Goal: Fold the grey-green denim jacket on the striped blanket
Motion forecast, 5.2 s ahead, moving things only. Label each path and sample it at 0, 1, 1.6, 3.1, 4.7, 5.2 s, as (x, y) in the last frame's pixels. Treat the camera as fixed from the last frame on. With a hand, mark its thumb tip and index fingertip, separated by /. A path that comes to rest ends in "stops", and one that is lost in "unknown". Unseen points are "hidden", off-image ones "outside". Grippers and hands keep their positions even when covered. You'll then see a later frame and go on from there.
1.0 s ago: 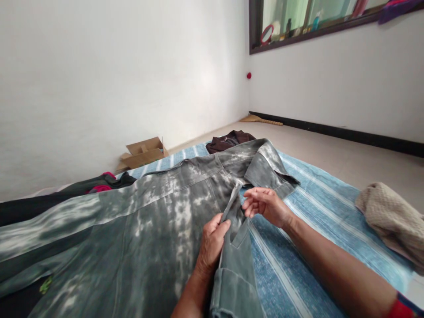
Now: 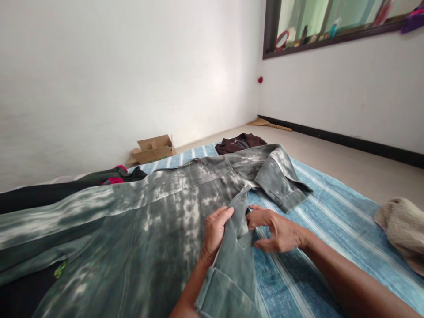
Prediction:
grey-green tie-dye denim jacket: (178, 234) (179, 230) (183, 231) (181, 240) (184, 217) (188, 213)
left hand: (234, 209)/(232, 218) (231, 208)/(230, 217) (265, 228)/(274, 235) (294, 269)/(261, 224) (210, 172)/(207, 171) (197, 167)/(202, 165)
right hand: (257, 247)/(252, 242) (252, 263)/(246, 260) (266, 210)/(275, 220) (284, 239)/(291, 242) unknown

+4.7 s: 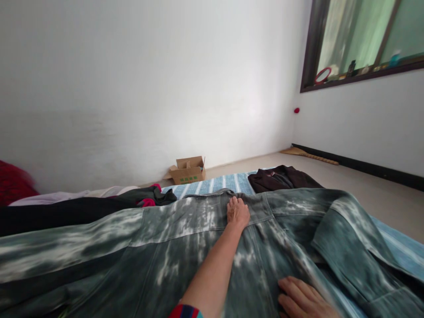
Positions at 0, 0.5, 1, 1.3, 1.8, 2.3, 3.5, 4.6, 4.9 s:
grey-green tie-dye denim jacket: (209, 261) (214, 256) (218, 255) (217, 253) (217, 254) (218, 253) (217, 254) (217, 265) (212, 282)
left hand: (246, 205)/(241, 203) (232, 196)/(236, 194) (231, 196)/(237, 197) (238, 196)/(236, 195) (236, 194)/(234, 192) (238, 193)/(238, 191) (256, 203)/(251, 203) (270, 223)/(260, 210) (272, 228)/(261, 213)

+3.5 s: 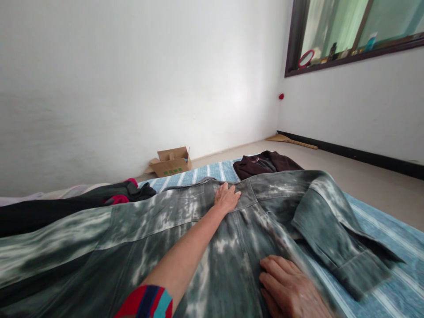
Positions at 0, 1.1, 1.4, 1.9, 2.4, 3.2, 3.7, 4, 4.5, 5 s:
grey-green tie-dye denim jacket: (199, 247) (197, 259) outside stops
left hand: (240, 191)/(235, 191) (253, 209)/(243, 198) (254, 214)/(244, 200) (258, 217)/(246, 203) (262, 228)/(249, 211) (264, 237)/(246, 218) (256, 239)/(236, 220) (256, 240)/(236, 221) (256, 242)/(236, 222) (256, 246)/(234, 225)
right hand: (269, 281)/(260, 287) (267, 287)/(267, 297) (265, 283)/(267, 294) (265, 284)/(267, 290) (267, 285)/(268, 295) (270, 291)/(266, 298) (270, 294)/(268, 302) (270, 294)/(267, 300) stops

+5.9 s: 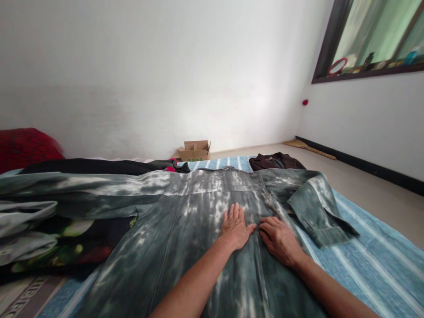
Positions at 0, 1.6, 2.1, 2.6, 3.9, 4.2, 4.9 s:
grey-green tie-dye denim jacket: (204, 233) (212, 225) (213, 224) (213, 222) (191, 225) (189, 228) (186, 245)
left hand: (255, 223)/(241, 208) (275, 231)/(271, 217) (338, 260)/(319, 208) (308, 211)/(312, 208) unknown
right hand: (263, 230)/(260, 233) (327, 213)/(328, 216) (319, 206)/(320, 206) (322, 204)/(310, 203) (264, 231)/(258, 232) (236, 240)/(233, 240) (229, 239)/(229, 234)

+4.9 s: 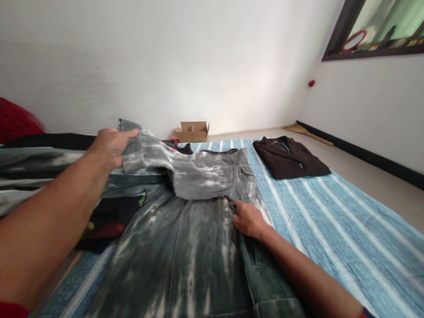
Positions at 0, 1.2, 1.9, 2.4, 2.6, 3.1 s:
grey-green tie-dye denim jacket: (195, 221) (199, 227) (199, 228) (199, 228) (198, 229) (194, 228)
right hand: (238, 216)/(237, 212) (251, 271)/(249, 266) (271, 230)/(272, 215) (273, 233)/(271, 219) (273, 234)/(272, 219) (251, 259)/(248, 234)

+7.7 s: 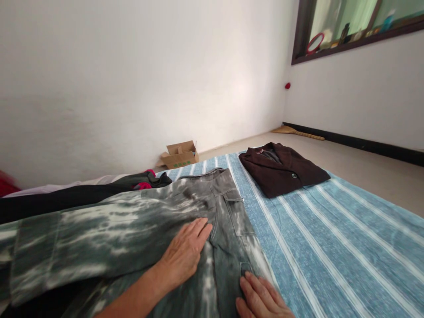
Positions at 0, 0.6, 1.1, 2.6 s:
left hand: (193, 251)/(214, 229) (190, 235)/(203, 228) (186, 241)/(199, 230) (247, 210)/(236, 196)
right hand: (244, 307)/(234, 302) (242, 307)/(235, 301) (236, 304)/(237, 301) outside/(237, 311)

